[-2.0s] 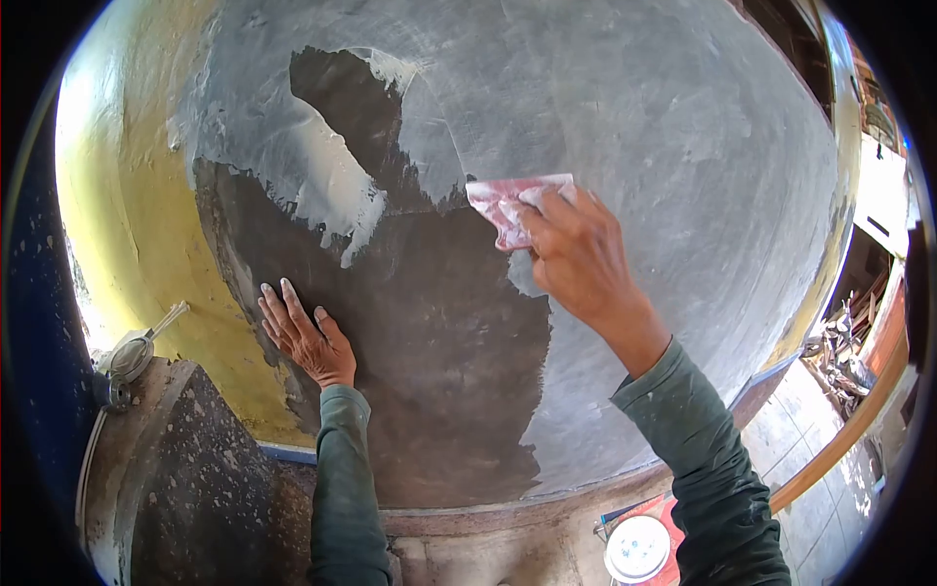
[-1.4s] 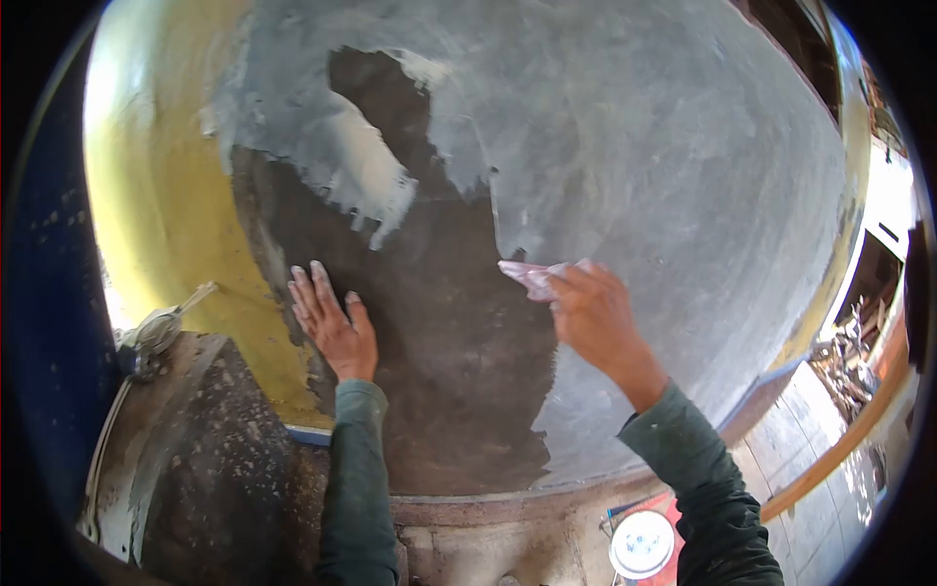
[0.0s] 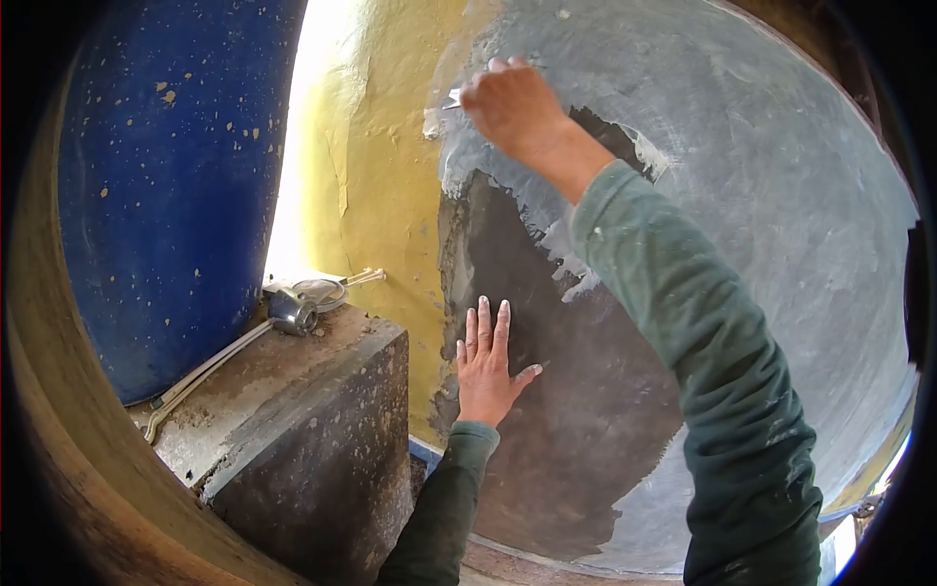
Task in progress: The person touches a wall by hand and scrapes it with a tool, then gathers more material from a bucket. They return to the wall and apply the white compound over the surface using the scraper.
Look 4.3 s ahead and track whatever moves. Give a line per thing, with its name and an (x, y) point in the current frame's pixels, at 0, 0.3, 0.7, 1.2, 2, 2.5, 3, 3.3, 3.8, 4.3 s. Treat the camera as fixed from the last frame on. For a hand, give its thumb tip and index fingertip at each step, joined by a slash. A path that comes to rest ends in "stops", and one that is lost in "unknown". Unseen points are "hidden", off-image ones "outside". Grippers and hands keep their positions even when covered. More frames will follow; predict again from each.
pink plastic scraper: (460, 97) (462, 199) (527, 153) (643, 298) (474, 13) (450, 178) (507, 5) (465, 69) (479, 16) (447, 99)
right hand: (473, 103)/(482, 111) (432, 237)/(449, 231) (552, 150)/(558, 157) (656, 299)/(660, 301) (491, 18)/(494, 17) (469, 186)/(476, 179) (517, 24)/(518, 22) (471, 84)/(479, 88) (501, 35)/(491, 28) (466, 109)/(467, 107)

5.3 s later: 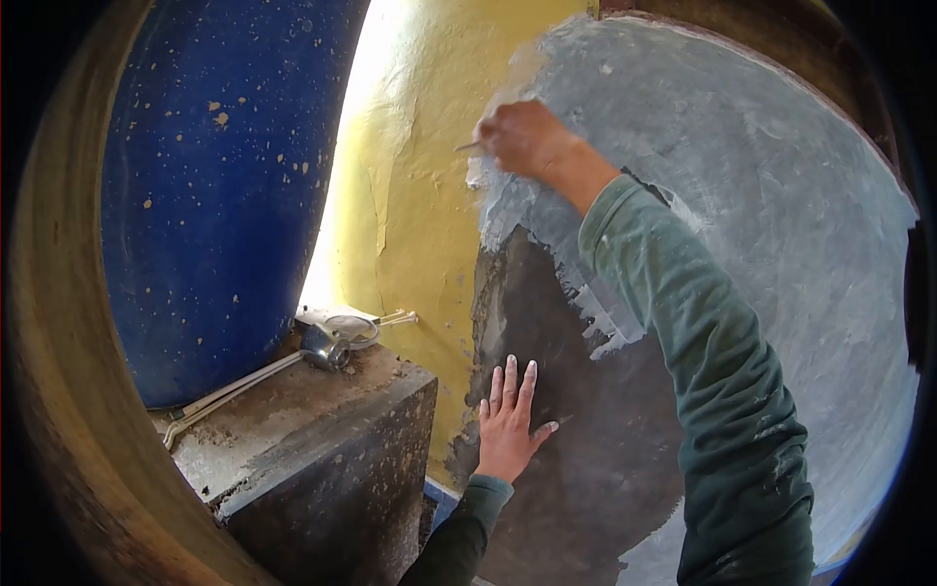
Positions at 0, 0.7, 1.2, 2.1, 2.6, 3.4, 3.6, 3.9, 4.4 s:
pink plastic scraper: (474, 144) (505, 115) (457, 211) (481, 226) (553, 234) (707, 284) (707, 361) (773, 307) (746, 227)
right hand: (496, 147)/(492, 141) (532, 117)/(524, 113) (481, 201)/(469, 208) (491, 212)/(500, 221) (570, 213)/(574, 222) (720, 307)/(717, 299) (719, 384)/(711, 362) (790, 334)/(785, 315) (752, 261)/(753, 236)

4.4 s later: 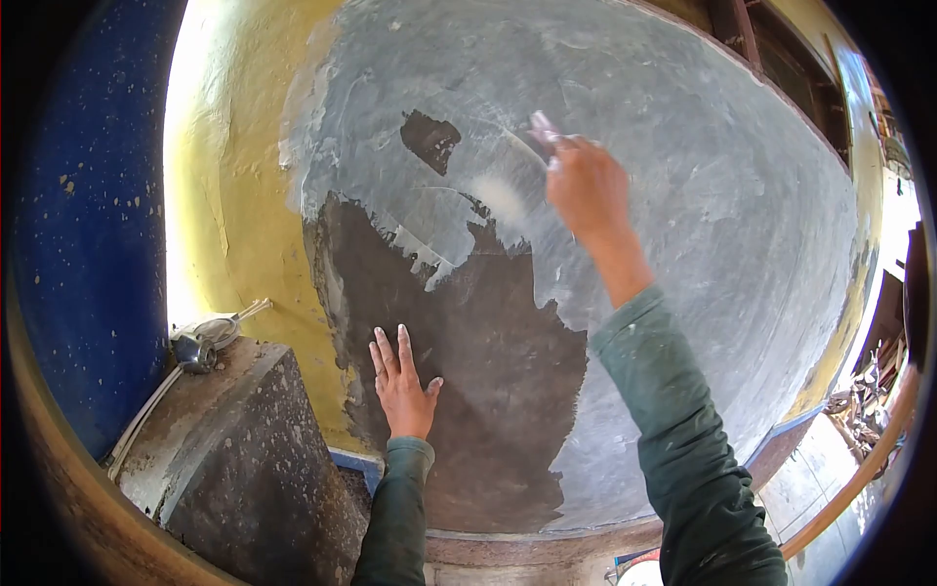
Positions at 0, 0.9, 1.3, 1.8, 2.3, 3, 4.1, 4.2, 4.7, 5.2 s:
pink plastic scraper: (546, 133) (517, 233) (529, 210) (605, 247) (576, 280) (609, 241) (421, 224) (504, 157) (473, 136) (406, 257)
right hand: (559, 163)/(556, 140) (522, 254)/(519, 233) (536, 243)/(537, 214) (607, 263)/(607, 248) (578, 297)/(579, 277) (608, 261)/(609, 240) (443, 250)/(428, 228) (508, 175)/(500, 153) (483, 162)/(478, 139) (426, 279)/(411, 255)

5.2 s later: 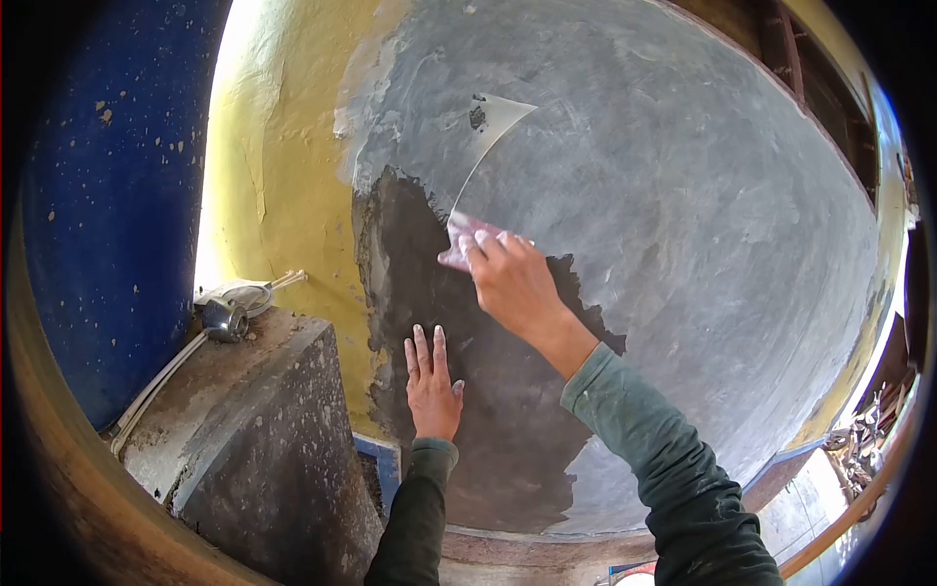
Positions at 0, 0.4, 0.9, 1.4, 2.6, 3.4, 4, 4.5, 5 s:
pink plastic scraper: (466, 242) (570, 179) (621, 102) (459, 176) (424, 176) (529, 67) (379, 222) (389, 135) (532, 42)
right hand: (483, 266)/(471, 240) (582, 205)/(576, 177) (627, 118)/(628, 107) (473, 198)/(466, 175) (433, 196)/(434, 184) (537, 80)/(533, 66) (395, 230)/(395, 228) (395, 144)/(376, 140) (543, 50)/(532, 32)

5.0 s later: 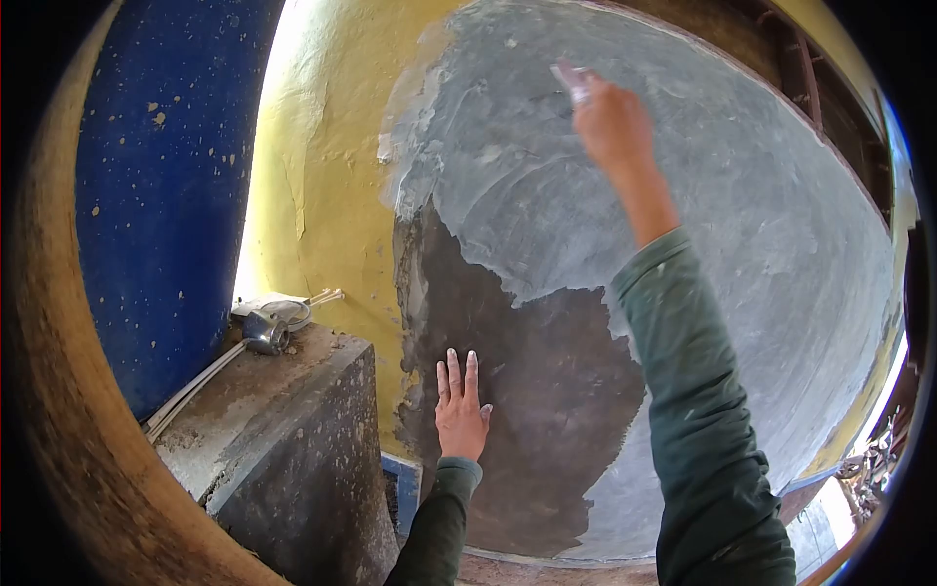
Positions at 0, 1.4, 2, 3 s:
pink plastic scraper: (572, 81) (438, 218) (566, 293) (602, 314)
right hand: (582, 90)/(572, 71) (451, 233)/(458, 237) (578, 331)/(582, 323) (608, 344)/(600, 319)

